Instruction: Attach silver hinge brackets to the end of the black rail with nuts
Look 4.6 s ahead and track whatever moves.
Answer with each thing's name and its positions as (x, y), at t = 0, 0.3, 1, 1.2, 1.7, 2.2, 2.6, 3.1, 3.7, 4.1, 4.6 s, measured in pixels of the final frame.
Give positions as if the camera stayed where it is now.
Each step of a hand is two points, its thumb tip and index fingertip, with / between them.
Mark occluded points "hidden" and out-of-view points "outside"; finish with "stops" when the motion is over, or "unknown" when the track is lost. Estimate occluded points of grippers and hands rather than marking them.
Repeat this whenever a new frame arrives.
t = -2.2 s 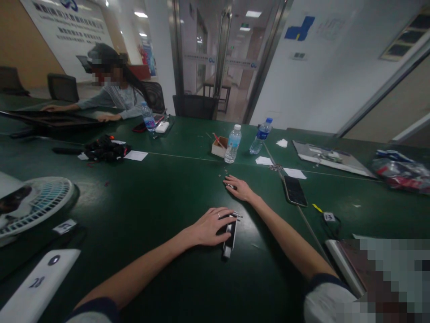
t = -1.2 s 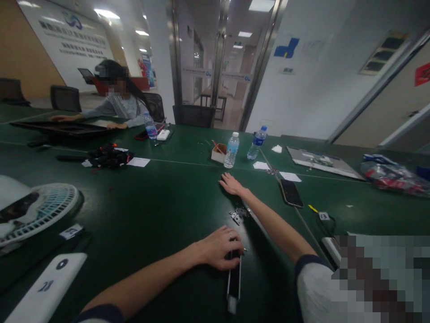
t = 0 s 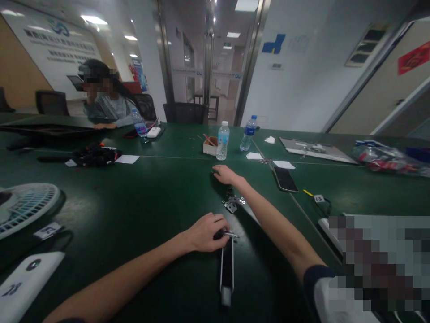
black rail with silver edges: (227, 266) (228, 263) (225, 242) (224, 242) (224, 239) stops
left hand: (228, 239)/(228, 234) (228, 234)/(227, 230) (219, 219)/(220, 217) (217, 219)/(220, 217) (219, 218)/(220, 215) stops
right hand: (215, 175)/(212, 171) (225, 184)/(220, 183) (242, 193)/(236, 192) (240, 193)/(237, 193) (240, 189)/(238, 189) (238, 211)/(236, 214) (234, 213)/(234, 216) (235, 215)/(232, 218) (232, 215)/(229, 214) (230, 212)/(226, 211) (249, 205)/(245, 196)

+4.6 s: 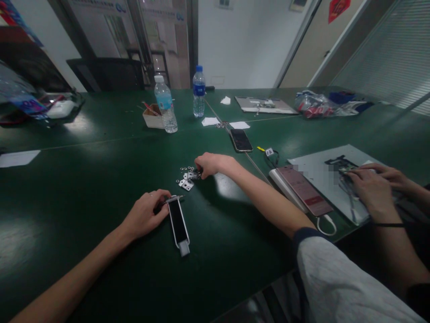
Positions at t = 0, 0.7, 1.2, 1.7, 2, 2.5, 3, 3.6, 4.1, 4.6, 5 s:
right hand: (204, 179)/(200, 171) (200, 172)/(199, 172) (200, 171)/(198, 170) (202, 169)/(200, 169) (204, 168)/(201, 169) (205, 165)/(201, 162) (193, 170)/(193, 170) (193, 172)/(192, 172) (195, 173)/(193, 173) (196, 170)/(193, 172) (189, 193)/(185, 198)

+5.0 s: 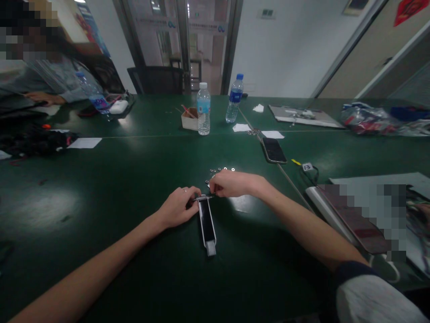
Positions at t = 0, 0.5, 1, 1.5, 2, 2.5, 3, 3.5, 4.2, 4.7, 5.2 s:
small silver nut: hidden hidden hidden hidden hidden hidden (224, 172) (212, 192) (212, 195) stops
right hand: (220, 193)/(214, 198) (216, 200)/(213, 198) (212, 201)/(208, 197) (235, 173)/(231, 173) (229, 182)/(227, 181) (233, 175)/(230, 176) (229, 173)/(226, 174) (219, 193)/(213, 195) (217, 197)/(212, 198) stops

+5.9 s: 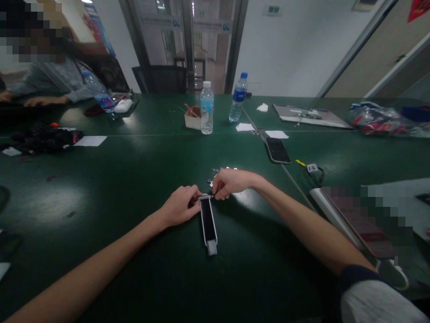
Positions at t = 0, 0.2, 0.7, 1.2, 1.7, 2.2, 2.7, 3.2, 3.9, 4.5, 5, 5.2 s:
right hand: (217, 200)/(216, 199) (215, 200)/(216, 200) (212, 198)/(214, 199) (211, 202)/(207, 197) (212, 200)/(212, 198) (213, 201)/(214, 198) (228, 176)/(226, 173) (227, 171)/(222, 170) (226, 173)/(223, 172) (226, 174)/(225, 174) (218, 186)/(217, 188) (217, 193)/(215, 196)

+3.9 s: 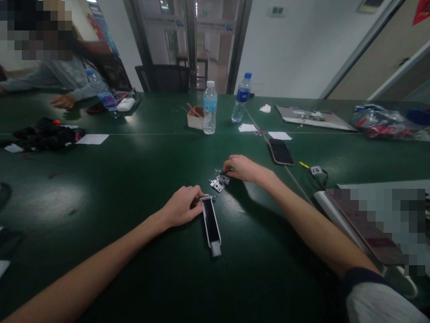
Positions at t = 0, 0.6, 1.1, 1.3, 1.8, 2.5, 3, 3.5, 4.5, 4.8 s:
right hand: (228, 173)/(225, 173) (229, 175)/(227, 175) (220, 187)/(220, 189) (219, 193)/(217, 196) (221, 197)/(219, 198) (218, 199)/(216, 197) (217, 200)/(215, 198) (217, 201)/(214, 196) (240, 166)/(237, 166) (243, 169)/(237, 167)

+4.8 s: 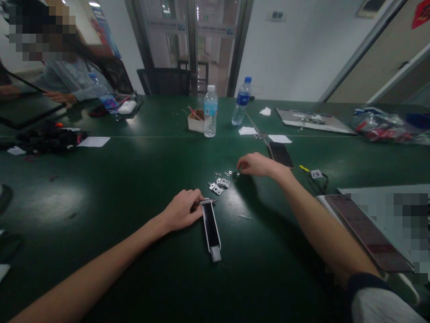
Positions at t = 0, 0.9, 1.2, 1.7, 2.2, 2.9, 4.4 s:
silver hinge bracket: (223, 183) (228, 180) (237, 187) stops
right hand: (243, 172)/(238, 171) (228, 180)/(228, 181) (238, 190)/(239, 189) (228, 180)/(223, 180) (229, 181)/(227, 181) (220, 199)/(215, 201) (242, 175)/(239, 172)

